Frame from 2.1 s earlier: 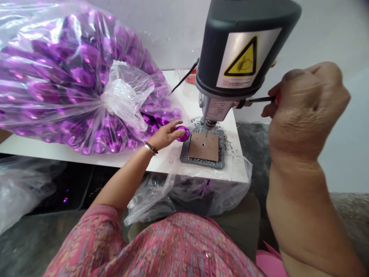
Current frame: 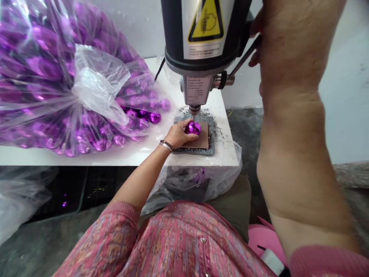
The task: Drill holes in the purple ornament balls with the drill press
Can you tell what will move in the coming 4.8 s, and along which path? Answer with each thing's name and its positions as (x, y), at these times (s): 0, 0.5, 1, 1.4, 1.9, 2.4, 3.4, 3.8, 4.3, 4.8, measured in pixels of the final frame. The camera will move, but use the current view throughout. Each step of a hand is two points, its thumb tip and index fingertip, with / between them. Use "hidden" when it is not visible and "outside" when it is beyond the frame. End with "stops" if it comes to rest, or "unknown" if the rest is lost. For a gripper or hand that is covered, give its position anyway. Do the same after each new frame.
drill press feed lever with red knob: hidden (240, 84) (237, 95) (231, 101) (246, 69) (246, 72) (246, 58) stops
shiny purple ornament ball: (194, 129) (192, 130) (191, 130) (191, 131) (186, 149) (179, 195) hidden hidden hidden hidden
shiny purple ornament ball: (155, 118) (155, 118) (155, 118) (155, 118) (155, 118) (156, 116) (187, 131) (186, 129) (193, 128) (194, 129)
left hand: (197, 136)/(194, 121) (197, 137)/(196, 122) (197, 137)/(196, 123) (197, 138)/(195, 122) (193, 156)/(196, 141) (157, 118)/(153, 113) (186, 137)/(186, 125) (186, 133)/(184, 124) (194, 134)/(193, 127) (195, 135)/(196, 122)

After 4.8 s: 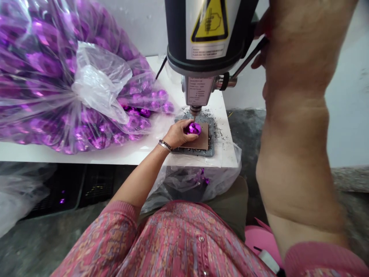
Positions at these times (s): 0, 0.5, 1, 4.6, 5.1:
drill press feed lever with red knob: (249, 58) (239, 95) (236, 97) hidden hidden
right hand: outside/(279, 6) (246, 101)/(242, 106) (241, 115)/(235, 114) unknown

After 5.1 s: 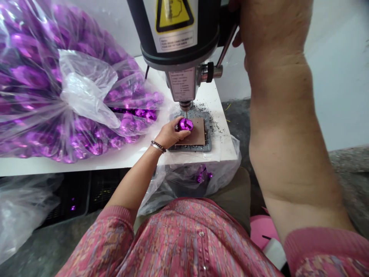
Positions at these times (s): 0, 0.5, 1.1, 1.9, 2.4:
drill press feed lever with red knob: hidden (231, 43) (225, 84) (226, 78) (232, 62)
shiny purple ornament ball: (185, 125) (190, 126) (191, 126) (192, 126) (192, 161)
left hand: (190, 133)/(186, 119) (193, 134)/(189, 118) (193, 134)/(192, 121) (194, 134)/(193, 121) (161, 121)/(164, 117)

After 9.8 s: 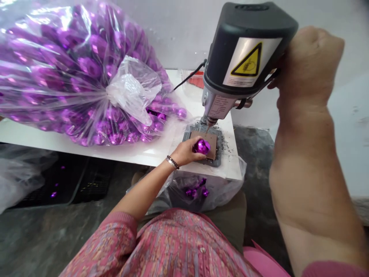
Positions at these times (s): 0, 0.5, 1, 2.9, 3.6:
drill press feed lever with red knob: (266, 82) (265, 82) (264, 83) (262, 85) (256, 113)
shiny purple ornament ball: hidden hidden (173, 123) (203, 139) (203, 138)
left hand: (205, 158)/(205, 143) (162, 118)/(162, 118) (174, 130)/(174, 118) (206, 145)/(204, 130) (205, 145)/(205, 132)

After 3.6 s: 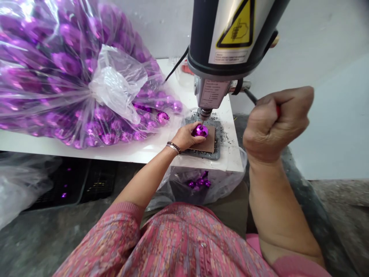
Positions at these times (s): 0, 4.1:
drill press feed lever with red knob: (253, 99) (262, 77)
shiny purple ornament ball: (163, 118) (200, 132)
right hand: (271, 104)/(256, 108) (301, 25)/(283, 60)

